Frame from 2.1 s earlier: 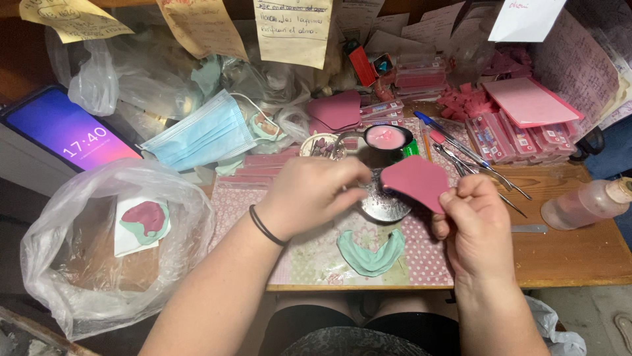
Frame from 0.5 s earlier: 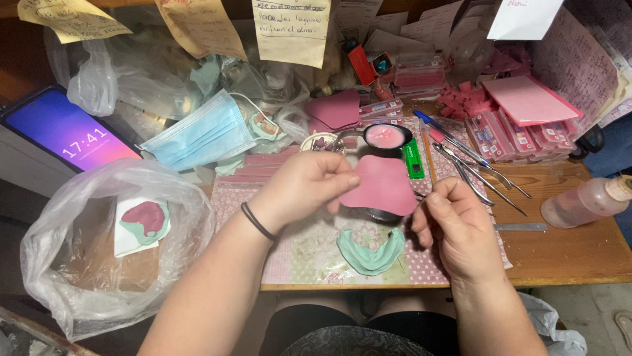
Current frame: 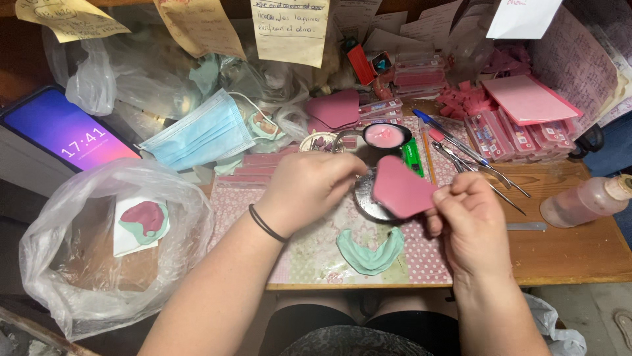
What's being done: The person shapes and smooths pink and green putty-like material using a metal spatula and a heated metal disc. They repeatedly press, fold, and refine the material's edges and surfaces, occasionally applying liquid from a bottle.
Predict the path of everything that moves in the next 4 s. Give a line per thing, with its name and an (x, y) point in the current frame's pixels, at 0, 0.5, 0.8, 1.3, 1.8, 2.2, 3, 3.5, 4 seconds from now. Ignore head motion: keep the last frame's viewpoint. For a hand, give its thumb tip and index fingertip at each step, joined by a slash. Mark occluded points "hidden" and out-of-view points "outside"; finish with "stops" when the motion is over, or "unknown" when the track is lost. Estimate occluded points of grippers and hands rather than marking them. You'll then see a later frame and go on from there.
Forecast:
pink wax sheet: (401, 188) (402, 185) (384, 192) (399, 186) (384, 175) (389, 188) (379, 176) (380, 193) (393, 184)
left hand: (354, 178)/(363, 172) (347, 166)/(351, 157) (362, 178)/(363, 156) (370, 197)/(367, 196) (353, 182)/(347, 181) (359, 191)/(357, 189) (351, 177)/(348, 176) (354, 178)/(358, 158) (366, 187)/(381, 173)
right hand: (437, 196)/(453, 190) (436, 194)/(453, 191) (421, 202)/(437, 198) (442, 193)/(435, 189) (423, 190)/(421, 188) (428, 200)/(423, 197) (417, 196)/(415, 197) (415, 187)/(433, 182) (415, 192)/(422, 185)

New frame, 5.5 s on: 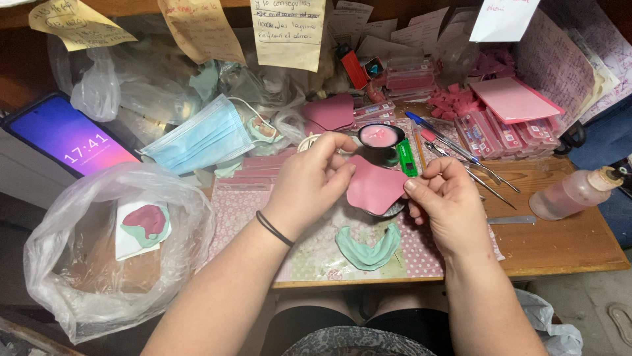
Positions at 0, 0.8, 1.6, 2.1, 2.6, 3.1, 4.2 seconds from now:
pink wax sheet: (375, 186) (388, 182) (377, 175) (374, 186) (368, 180) (401, 183) (375, 249)
left hand: (349, 170)/(353, 150) (365, 182)/(377, 172) (351, 176)/(343, 175) (349, 170)/(353, 156) (353, 163)/(356, 141) (372, 180)/(371, 179) (346, 243)/(345, 238)
right hand: (407, 183)/(425, 174) (414, 191)/(419, 184) (414, 195)/(412, 191) (405, 184)/(421, 172) (391, 196)/(408, 167) (435, 184)/(441, 182) (403, 242)/(411, 231)

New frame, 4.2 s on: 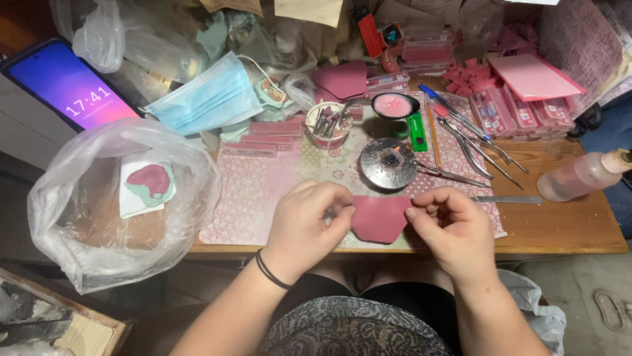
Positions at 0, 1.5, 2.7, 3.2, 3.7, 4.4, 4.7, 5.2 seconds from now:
pink wax sheet: (379, 218) (377, 217) (376, 215) (378, 212) (378, 215) (374, 217) (366, 217) (364, 215)
left hand: (351, 209)/(351, 203) (360, 207)/(352, 195) (377, 247)/(373, 228) (373, 234)/(375, 228) (362, 223)/(358, 213) (357, 201)/(353, 188) (358, 189)/(361, 176) (390, 250)/(354, 187)
right hand: (407, 212)/(416, 202) (392, 205)/(401, 192) (386, 256)/(387, 229) (385, 233)/(388, 224) (402, 227)/(417, 190) (389, 212)/(404, 195) (459, 201)/(461, 192) (511, 220)/(498, 212)

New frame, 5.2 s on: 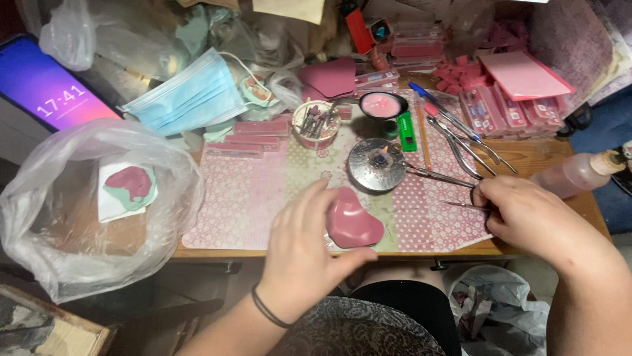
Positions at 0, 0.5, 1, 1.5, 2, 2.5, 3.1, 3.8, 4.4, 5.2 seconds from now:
pink wax sheet: (351, 220) (347, 224) (336, 219) stops
mint green dental cast: (346, 235) (345, 240) (334, 239) stops
flat-handled metal scalpel: (479, 207) (479, 197) (426, 241) (382, 239) (381, 238) (386, 240) (392, 246) (384, 240) (386, 241) (489, 229)
left hand: (377, 256)/(340, 191) (359, 263)/(349, 172) (324, 222)/(327, 181) (330, 210)/(331, 194) (333, 208)/(332, 189) (333, 208)/(329, 189) (334, 206)/(329, 189) (329, 207)/(331, 195) (324, 207)/(333, 201) (331, 204)/(337, 187)
right hand: (500, 220)/(487, 212) (486, 213)/(470, 200) (413, 243)/(410, 234) (369, 247)/(380, 242) (369, 245)/(381, 245) (374, 245)/(389, 247) (379, 250)/(395, 252) (374, 247)/(383, 245) (375, 247)/(385, 246) (487, 288)/(464, 214)

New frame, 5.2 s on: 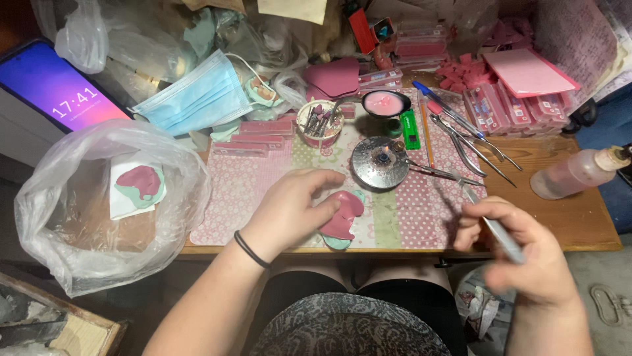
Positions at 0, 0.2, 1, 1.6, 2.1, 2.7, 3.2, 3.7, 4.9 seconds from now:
pink wax sheet: (342, 215) (341, 215) (338, 212) (349, 241) (372, 248) (384, 214) (381, 218) (379, 215) (390, 210)
mint green dental cast: (338, 238) (338, 238) (338, 237) (357, 233) (380, 250) (378, 211) (382, 213) (379, 208) (391, 205)
flat-handled metal scalpel: (493, 223) (483, 207) (483, 202) stops
left hand: (336, 202)/(342, 185) (339, 199)/(344, 184) (335, 206)/(341, 188) (344, 225)/(346, 204) (360, 240)/(365, 220) (370, 225)/(365, 195) (369, 214)/(359, 200) (367, 208)/(357, 195) (384, 210)/(371, 191)
right hand: (492, 283)/(469, 211) (485, 222)/(466, 221) (358, 208)/(362, 210) (352, 227)/(353, 190) (368, 224)/(363, 208) (375, 229)/(395, 199) (390, 206)/(403, 207) (395, 204)/(415, 222) (403, 195)/(417, 185)

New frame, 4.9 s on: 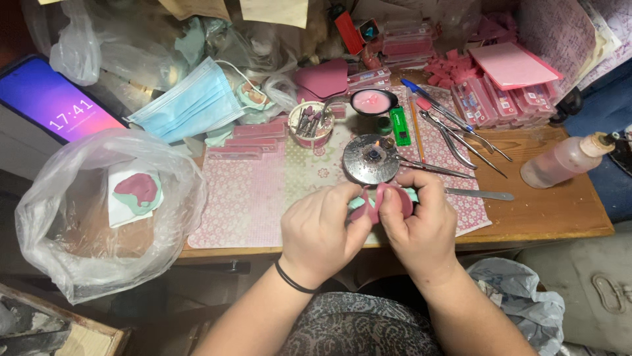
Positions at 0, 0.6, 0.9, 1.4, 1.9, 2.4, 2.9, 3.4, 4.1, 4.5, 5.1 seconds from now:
pink wax sheet: (378, 205) (377, 200) (388, 196) (390, 197) (386, 217) (384, 217) (390, 222) (383, 215) stops
mint green dental cast: (379, 200) (383, 190) (400, 184) (357, 180) (356, 191) (352, 190) (349, 197) (355, 182) (358, 189) (359, 194) (361, 199)
left hand: (372, 205)/(358, 187) (354, 188)/(356, 168) (384, 246)/(386, 219) (376, 212)/(385, 201) (365, 223)/(376, 218) (365, 220)/(374, 212) (386, 230)/(383, 220) (359, 215)/(372, 204) (352, 191)/(381, 173) (367, 201)/(356, 167) (361, 198)/(350, 194)
right hand: (390, 189)/(404, 180) (385, 185)/(400, 170) (388, 187)/(393, 170) (393, 181)/(387, 170) (388, 220)/(384, 210) (389, 220)/(386, 213) (395, 211)/(392, 213) (391, 205)/(394, 212) (391, 203)/(394, 206) (391, 207)/(397, 211) (389, 202)/(389, 202)

